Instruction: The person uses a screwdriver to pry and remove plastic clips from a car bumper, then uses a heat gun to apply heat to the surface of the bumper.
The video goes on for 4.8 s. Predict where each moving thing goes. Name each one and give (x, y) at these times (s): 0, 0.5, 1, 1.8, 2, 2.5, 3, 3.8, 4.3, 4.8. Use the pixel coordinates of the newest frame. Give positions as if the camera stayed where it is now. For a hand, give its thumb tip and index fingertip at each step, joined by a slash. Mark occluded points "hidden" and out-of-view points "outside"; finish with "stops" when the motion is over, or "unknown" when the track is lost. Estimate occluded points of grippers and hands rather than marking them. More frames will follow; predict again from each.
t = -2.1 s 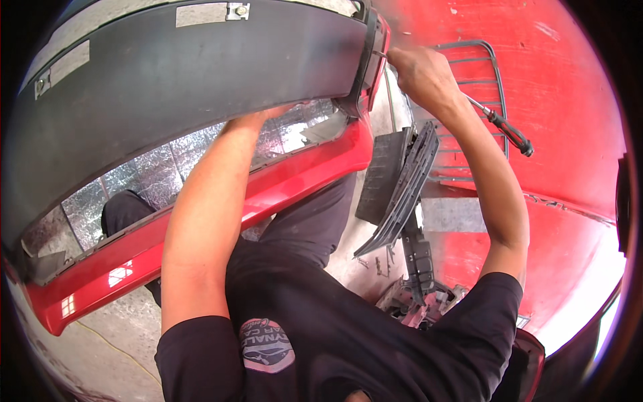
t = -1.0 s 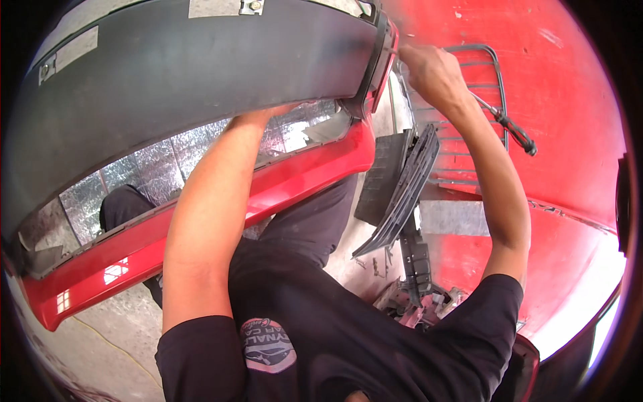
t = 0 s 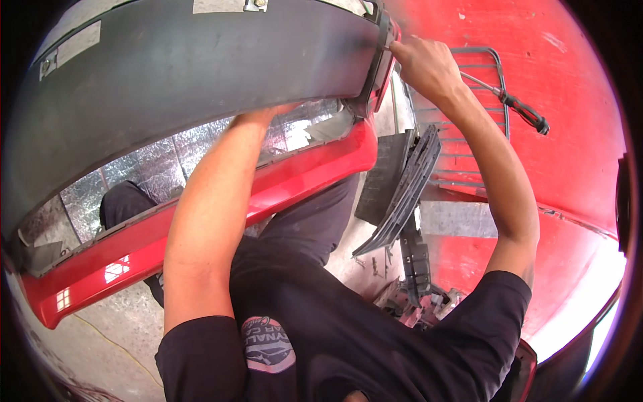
long screwdriver with black and red handle: (478, 81) (479, 89) (479, 87) (478, 83) (477, 84) (397, 63) (378, 63) (381, 71) (371, 82) (365, 79)
red and black car bumper: (201, 87) (207, 89) (206, 89) (204, 87) (201, 86) (237, 73) (248, 67) (247, 67) (233, 65) (230, 59)
left hand: (322, 82)/(316, 61) (323, 81)/(317, 61) (322, 78)/(316, 58) (318, 79)/(313, 66) (313, 78)/(309, 66) (309, 82)/(306, 74) (293, 85)/(290, 79) (284, 87)/(286, 70) (271, 75)/(275, 61) (270, 79)/(268, 87)
right hand: (410, 62)/(400, 54) (409, 58)/(405, 55) (416, 58)/(407, 51) (405, 56)/(406, 57) (400, 55)/(400, 54) (404, 74)/(399, 73) (382, 70)/(379, 59) (386, 78)/(380, 70) (375, 94)/(370, 78) (369, 87)/(365, 71)

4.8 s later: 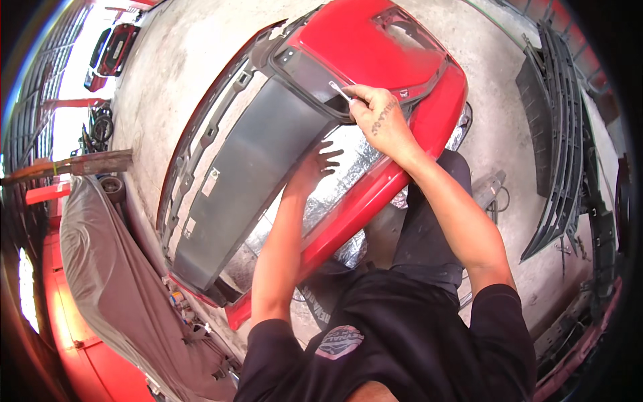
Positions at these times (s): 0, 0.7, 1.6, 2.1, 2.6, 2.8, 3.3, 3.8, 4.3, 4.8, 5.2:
long screwdriver with black and red handle: (347, 97) (310, 101) (306, 91) (370, 121) (365, 109) (364, 113) (400, 122) (339, 116) (408, 157) (406, 156) (412, 158)
red and black car bumper: (281, 161) (276, 165) (276, 168) (277, 170) (275, 169) (274, 169) (281, 167) (282, 165) (277, 169) (269, 178) (261, 180)
left hand: (319, 146)/(331, 145) (248, 130)/(229, 117) (259, 107)/(252, 111) (259, 106)/(255, 110) (260, 105)/(256, 112) (259, 103)/(256, 111) (260, 102)/(254, 112) (265, 96)/(258, 107) (285, 104)/(258, 87) (317, 123)/(304, 98) (327, 133)/(313, 105)
right hand: (353, 102)/(345, 88) (320, 103)/(306, 90) (310, 97)/(293, 75) (309, 101)/(292, 77) (302, 97)/(290, 71) (302, 103)/(287, 73) (341, 89)/(324, 74) (343, 119)/(327, 103) (358, 114)/(347, 111) (355, 120)/(346, 116) (360, 119)/(349, 113)

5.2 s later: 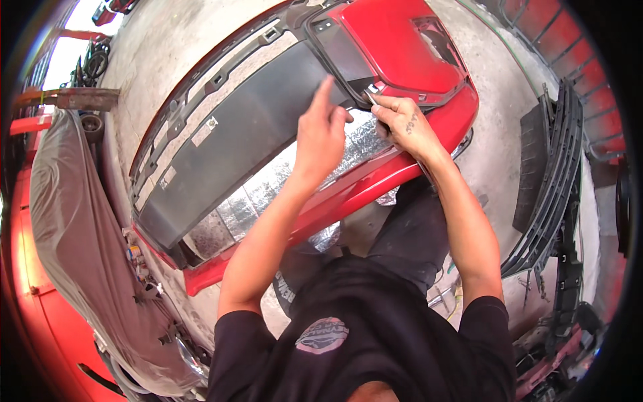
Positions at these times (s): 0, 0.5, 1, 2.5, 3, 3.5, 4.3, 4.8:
long screwdriver with black and red handle: (418, 161) (416, 167) (361, 97) (453, 87) (455, 80) (375, 76) (447, 61) (437, 185)
red and black car bumper: (261, 144) (262, 146) (262, 147) (249, 175) (252, 177) (253, 174) (257, 175) (276, 142)
left hand: (344, 113)/(336, 82) (365, 115)/(330, 86) (341, 128)/(352, 127) (319, 86)/(344, 78) (323, 85)/(347, 78) (326, 84)/(349, 77) (329, 87)/(350, 78) (363, 122)/(374, 119)
right hand: (378, 109)/(367, 100) (379, 114)/(367, 100) (368, 99)/(371, 100) (375, 80)/(382, 76) (373, 72)/(383, 70) (378, 82)/(386, 77) (376, 72)/(384, 68) (412, 116)/(413, 115)

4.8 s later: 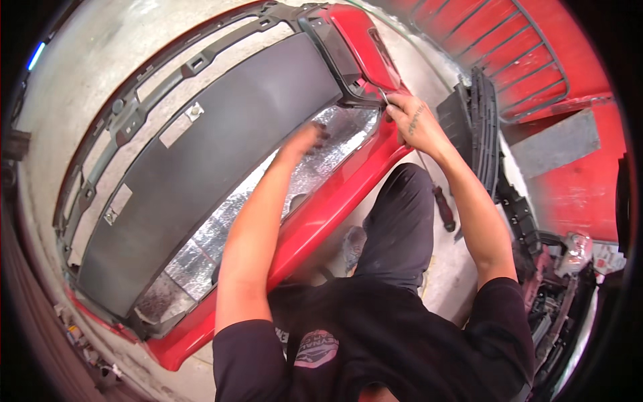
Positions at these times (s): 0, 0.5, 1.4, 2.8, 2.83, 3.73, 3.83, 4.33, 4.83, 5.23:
long screwdriver with black and red handle: (422, 161) (414, 174) (419, 169) (411, 172) (413, 175) (402, 229) (388, 236) (404, 246) (420, 225) (396, 227)
red and black car bumper: (231, 161) (231, 161) (231, 161) (214, 164) (214, 164) (197, 166) (192, 168) (202, 158) (196, 184) (205, 161)
left hand: (325, 123)/(330, 121) (314, 74)/(299, 42) (345, 157)/(340, 143) (290, 266)/(267, 236) (290, 266)/(268, 236) (210, 325)/(184, 315) (210, 324)/(184, 313) (205, 310)/(194, 295) (217, 321)/(207, 309) (153, 316)/(159, 292)
right hand: (393, 107)/(389, 107) (393, 124)/(379, 121) (406, 127)/(388, 123) (423, 154)/(408, 139) (424, 159)/(409, 143) (408, 219)/(391, 194) (402, 221)/(386, 200) (420, 224)/(404, 206) (432, 205)/(420, 189) (413, 201)/(403, 189)

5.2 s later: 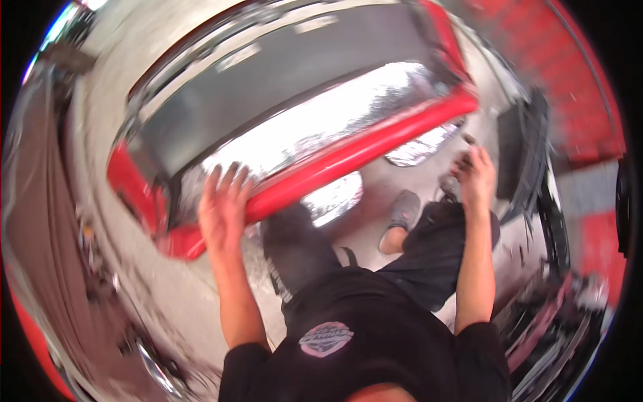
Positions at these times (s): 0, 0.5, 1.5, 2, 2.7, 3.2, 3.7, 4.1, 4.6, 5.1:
long screwdriver with black and red handle: (458, 171) (458, 155) (284, 71) (270, 75) (274, 74) (278, 75) (332, 123) (405, 132) (402, 123) (553, 179)
red and black car bumper: (291, 92) (291, 92) (322, 67) (320, 66) (324, 66) (317, 70) (295, 87) stops
left hand: (209, 178)/(224, 164) (291, 119)/(305, 115) (287, 132)/(273, 112) (277, 127)/(261, 107) (277, 126)/(263, 106) (277, 130)/(266, 110) (310, 181)/(301, 156) (300, 152)/(283, 135) (233, 151)/(235, 139) (283, 115)/(288, 113)
right hand: (475, 148)/(468, 139) (466, 126)/(451, 119) (403, 62)/(387, 59) (402, 57)/(391, 58) (400, 54)/(390, 56) (401, 56)/(388, 56) (409, 91)/(394, 84) (411, 118)/(396, 115) (398, 131)/(386, 135) (546, 173)/(539, 158)

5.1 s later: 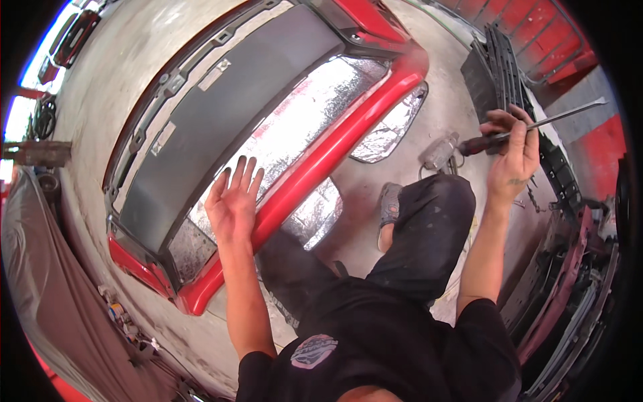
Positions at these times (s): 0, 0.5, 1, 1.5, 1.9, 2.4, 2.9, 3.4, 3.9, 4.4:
corded heat gun: (442, 155) (442, 155) (440, 158) (475, 147) (562, 121) (465, 103) (457, 100) (486, 79) (488, 93) (464, 100)
red and black car bumper: (246, 116) (246, 116) (246, 116) (246, 116) (247, 114) (243, 118) (228, 149) (215, 158) (241, 134) (239, 128)
left hand: (223, 174)/(228, 168) (243, 139)/(251, 133) (253, 139)/(260, 134) (275, 146)/(269, 135) (283, 190)/(275, 176) (281, 188)/(274, 176) (300, 201)/(291, 184) (298, 212)/(292, 200) (283, 212)/(278, 200) (280, 209)/(277, 198)
right hand: (516, 123)/(503, 109) (395, 223)/(395, 221) (441, 186)/(449, 176) (478, 166)/(471, 169) (558, 145)/(550, 130) (484, 141)/(462, 122) (474, 131)/(451, 120) (512, 123)/(487, 104) (506, 142)/(484, 115) (482, 140)/(463, 120)

